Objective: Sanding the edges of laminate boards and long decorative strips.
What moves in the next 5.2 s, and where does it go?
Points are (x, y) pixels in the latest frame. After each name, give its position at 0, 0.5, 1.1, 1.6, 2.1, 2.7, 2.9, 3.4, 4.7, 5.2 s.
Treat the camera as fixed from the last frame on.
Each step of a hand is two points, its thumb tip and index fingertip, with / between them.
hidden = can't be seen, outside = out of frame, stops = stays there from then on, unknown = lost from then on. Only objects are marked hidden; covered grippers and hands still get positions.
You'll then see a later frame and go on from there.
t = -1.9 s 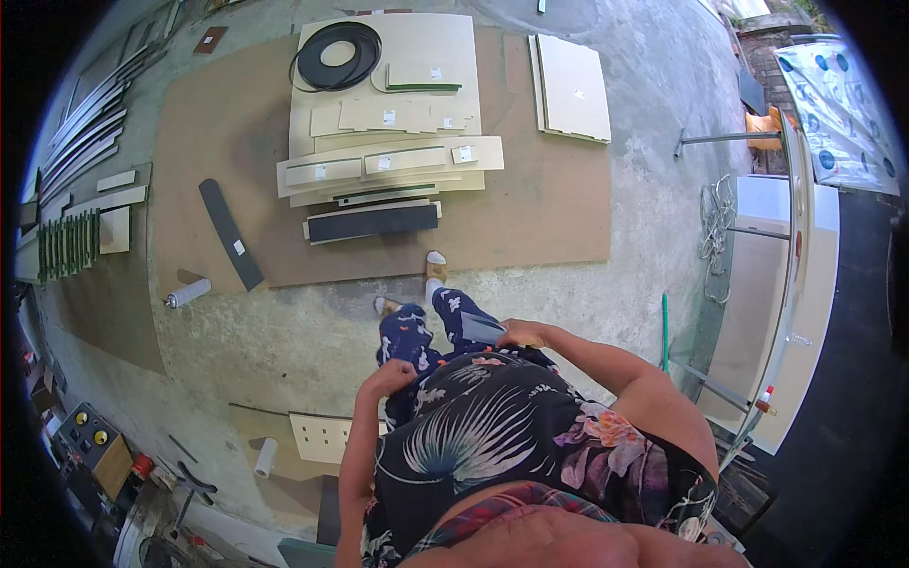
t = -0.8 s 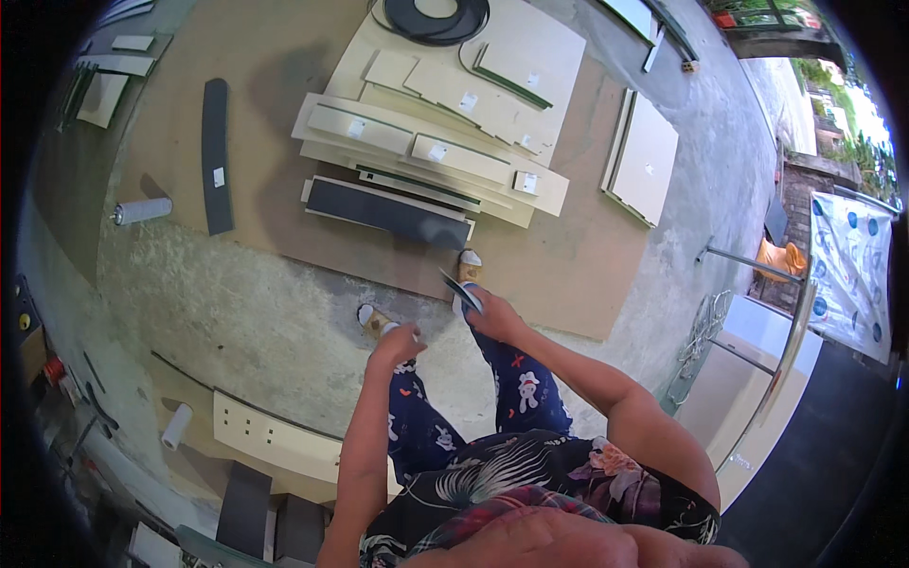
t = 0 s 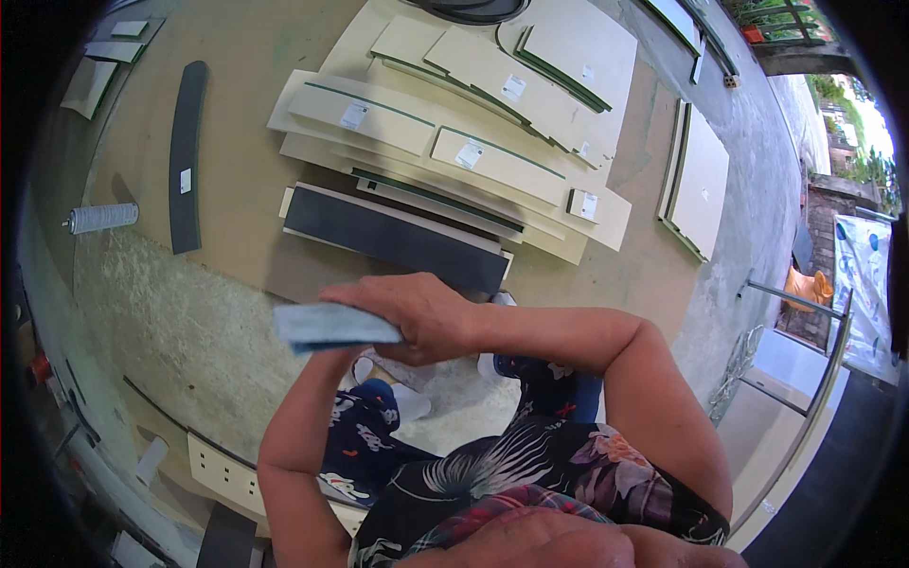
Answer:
folded grey-blue sandpaper: (335, 327) (234, 519) outside (301, 559) outside (322, 560) outside outside outside (495, 142)
left hand: (385, 307)/(382, 289) (309, 225)/(307, 219) (291, 229)/(285, 223) (292, 232)/(285, 222) (288, 233)/(281, 226) (291, 234)/(286, 228) (292, 233)/(288, 226) (300, 233)/(295, 227) (311, 231)/(302, 224) (389, 148)/(390, 142)
right hand: (380, 341)/(331, 293) (274, 504)/(228, 471) (356, 542)/(293, 537) (349, 552)/(294, 531) (369, 561)/(300, 550) (361, 539)/(293, 537) (394, 554)/(323, 564) (384, 551)/(317, 540) (400, 549)/(328, 547) (503, 147)/(479, 154)

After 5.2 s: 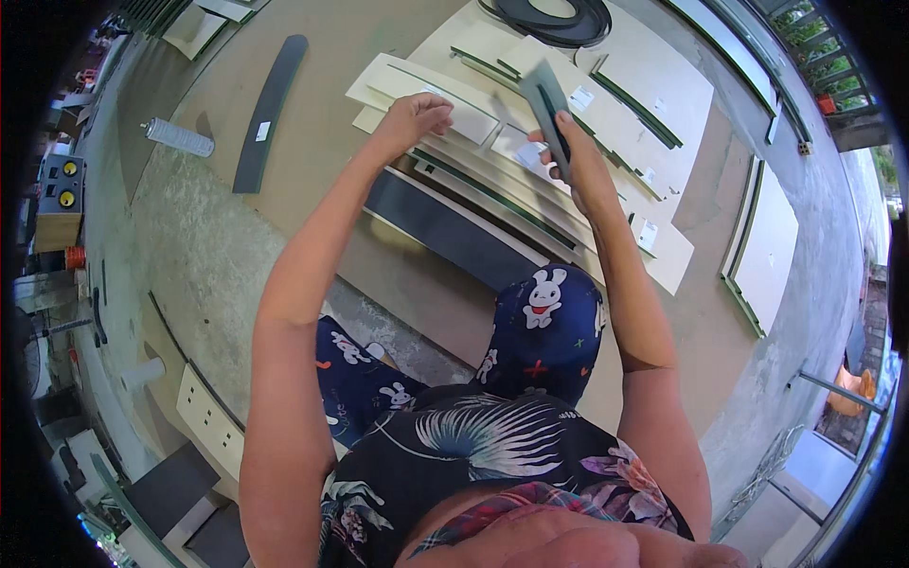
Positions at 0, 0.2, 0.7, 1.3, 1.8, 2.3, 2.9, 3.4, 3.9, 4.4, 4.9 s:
folded grey-blue sandpaper: (548, 114) (562, 150) (546, 169) (554, 175) (543, 173) (536, 168) (522, 169) (529, 170) (532, 173) (527, 180) (536, 194)
left hand: (449, 115)/(452, 115) (494, 128)/(500, 131) (533, 174)/(535, 174) (524, 176)/(537, 174) (513, 179)/(501, 147) (523, 161)/(534, 153) (519, 166)/(522, 151) (523, 169)/(535, 162) (524, 178)/(503, 158) (526, 182)/(508, 164) (517, 184)/(508, 166)
right hand: (554, 115)/(533, 128) (573, 148)/(552, 153) (566, 173)/(547, 171) (569, 177)/(565, 178) (567, 177)/(555, 187) (531, 207)/(538, 163) (559, 181)/(572, 161) (532, 203)/(551, 161) (558, 191)/(552, 192) (549, 196)/(534, 188) (572, 194)/(549, 193)

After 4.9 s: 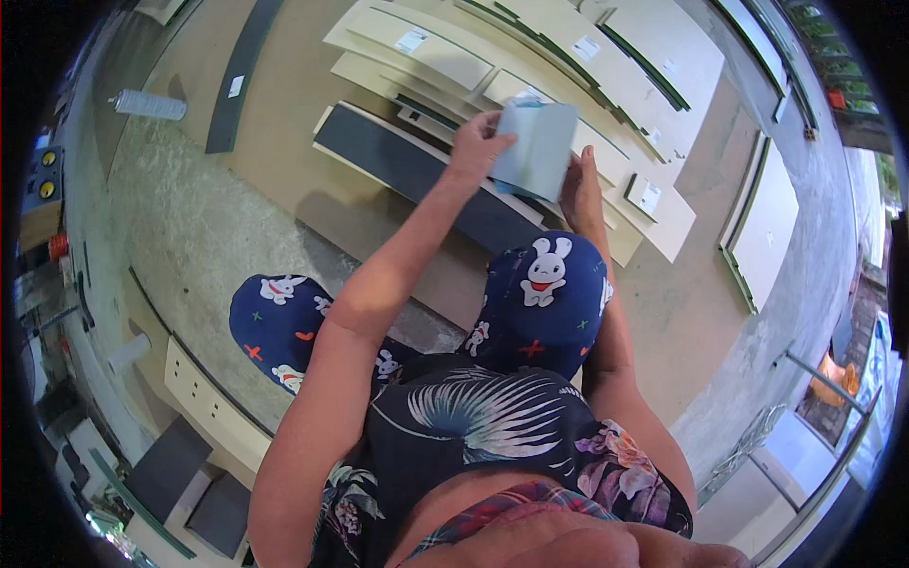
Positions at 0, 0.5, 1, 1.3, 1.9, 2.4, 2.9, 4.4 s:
folded grey-blue sandpaper: (534, 148) (472, 111) (471, 111) (487, 124) (486, 143) (475, 141) (502, 144) (460, 172)
left hand: (515, 136)/(504, 117) (458, 105)/(456, 95) (459, 103)/(459, 96) (483, 118)/(483, 111) (482, 137)/(483, 130) (470, 137)/(470, 133) (494, 141)/(491, 129) (425, 229)/(424, 212)
right hand: (574, 150)/(549, 147) (521, 141)/(560, 120) (537, 162)/(569, 143) (563, 149)/(528, 144) (530, 141)/(566, 120) (577, 167)/(612, 156) (538, 157)/(518, 151) (498, 207)/(489, 197)

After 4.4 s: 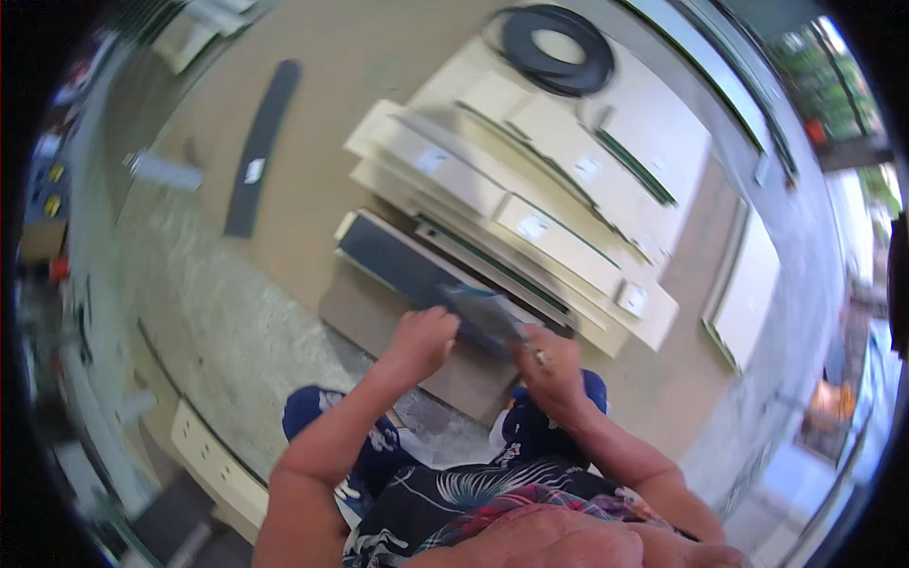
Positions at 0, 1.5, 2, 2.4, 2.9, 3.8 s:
folded grey-blue sandpaper: (486, 315) (711, 529) outside outside outside (755, 509)
left hand: (447, 345)/(446, 331) (412, 447)/(413, 405) (569, 460)/(576, 430) (684, 490)/(687, 472) (669, 446)/(661, 434) (765, 417)/(759, 413)
right hand: (516, 346)/(508, 335) (695, 547)/(685, 547) outside outside outside (752, 517)/(749, 515)

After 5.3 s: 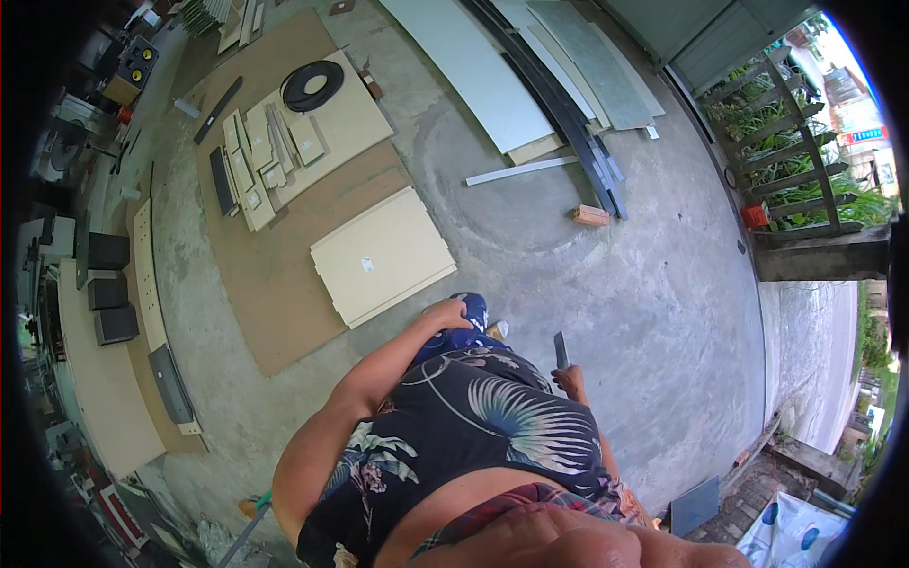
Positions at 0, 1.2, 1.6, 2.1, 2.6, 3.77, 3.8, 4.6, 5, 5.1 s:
folded grey-blue sandpaper: (561, 351) (618, 278) (627, 255) (598, 183) (596, 182) (632, 241) (632, 240) (627, 225) (628, 210) (626, 209)
long dark laminate strip: (547, 99) (547, 99) (547, 99) (547, 99) (547, 99) (585, 158) (586, 158) (593, 169) (580, 181) (581, 185)
left hand: (468, 326)/(461, 314) (561, 275)/(557, 278) (591, 281)/(587, 284) (540, 226)/(538, 224) (537, 182)/(536, 181) (591, 176)/(590, 177) (592, 175)/(591, 175) (584, 159)/(583, 158) (578, 172)/(578, 173) (578, 174)/(578, 175)
right hand: (552, 371)/(557, 377) (636, 293)/(634, 295) (639, 270)/(638, 272) (601, 196)/(603, 191) (596, 194)/(604, 184) (631, 255)/(636, 244) (631, 254)/(636, 243) (626, 235)/(631, 227) (633, 211)/(624, 215) (630, 211)/(623, 214)

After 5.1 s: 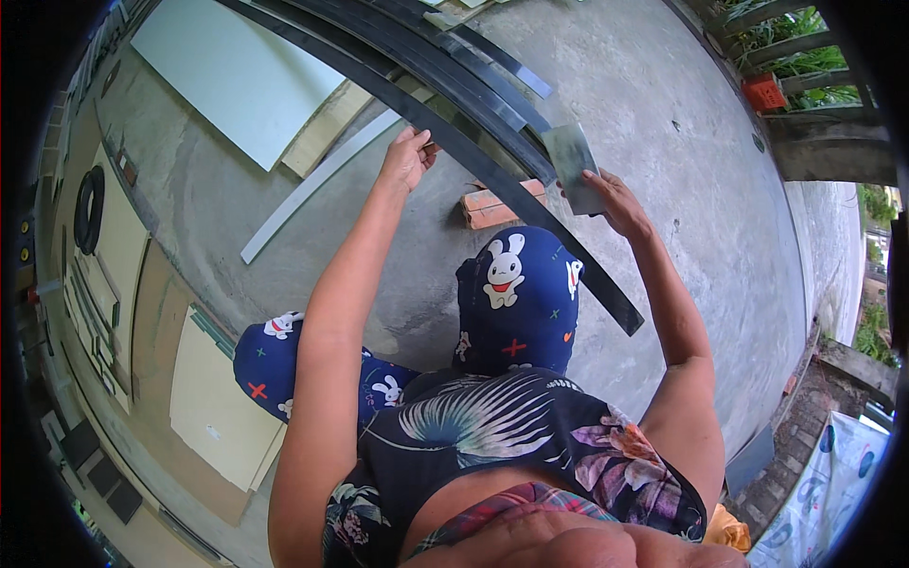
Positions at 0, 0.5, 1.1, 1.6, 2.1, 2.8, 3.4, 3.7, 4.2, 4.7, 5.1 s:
folded grey-blue sandpaper: (574, 169) (550, 182) (551, 185) (540, 210) (505, 198) (582, 253) (608, 274) (645, 316) (592, 260) (520, 179) (516, 160)
long dark laminate strip: (454, 142) (451, 150) (455, 150) (457, 148) (456, 149) (453, 149) (473, 146) (465, 143) (461, 149) (449, 135) (429, 129)
left hand: (428, 130)/(428, 131) (425, 142)/(426, 141) (430, 140)/(430, 140) (432, 137)/(432, 137) (432, 136)/(432, 137) (446, 137)/(446, 136) (438, 125)/(438, 124) (432, 123)/(430, 127) (428, 127)/(426, 133) (457, 145)/(459, 144) (488, 158)/(491, 158)
right hand: (585, 174)/(570, 180) (562, 173)/(548, 183) (568, 173)/(553, 189) (552, 198)/(545, 205) (503, 186)/(501, 193) (568, 242)/(564, 243) (585, 254)/(586, 250) (633, 292)/(638, 290) (573, 228)/(573, 232) (501, 152)/(500, 158) (494, 127)/(496, 134)

